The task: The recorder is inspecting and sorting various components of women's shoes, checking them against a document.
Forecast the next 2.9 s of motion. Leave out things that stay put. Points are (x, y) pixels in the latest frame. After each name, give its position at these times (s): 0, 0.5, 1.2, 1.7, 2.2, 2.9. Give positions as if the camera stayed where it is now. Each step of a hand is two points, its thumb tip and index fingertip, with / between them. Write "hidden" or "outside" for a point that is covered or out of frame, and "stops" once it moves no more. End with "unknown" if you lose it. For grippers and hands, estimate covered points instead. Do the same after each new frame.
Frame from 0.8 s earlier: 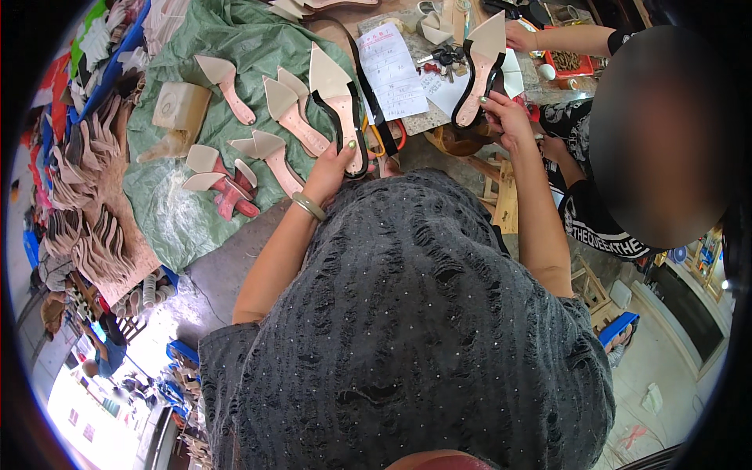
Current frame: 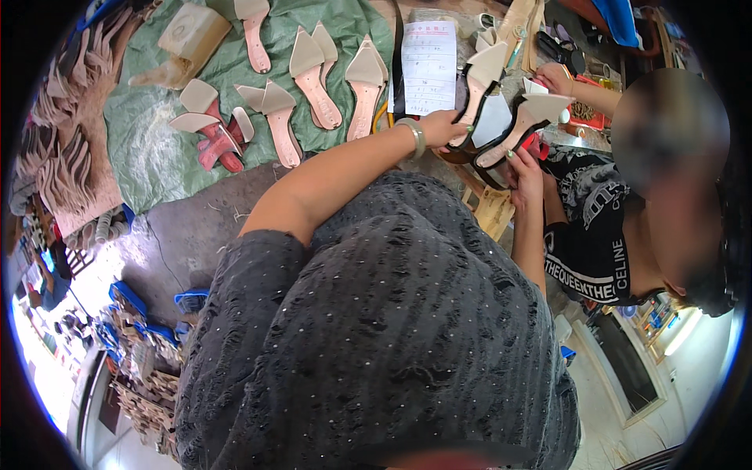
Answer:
pointed beige insole with black sole: (522, 126) (507, 121) (510, 106) stops
white handwritten paper form: (429, 67) (429, 67) (429, 67) (427, 70) (444, 76) (430, 77)
left hand: (468, 130)/(462, 128) (448, 131)/(447, 119) (419, 135)/(430, 113) (407, 134)/(415, 111) (406, 104)/(410, 104) (402, 108)/(401, 102)
right hand: (508, 153)/(506, 147) (498, 149)/(496, 143) (500, 130)/(499, 125) (453, 104)/(462, 100) (464, 109)/(459, 109) (468, 137)/(464, 146)

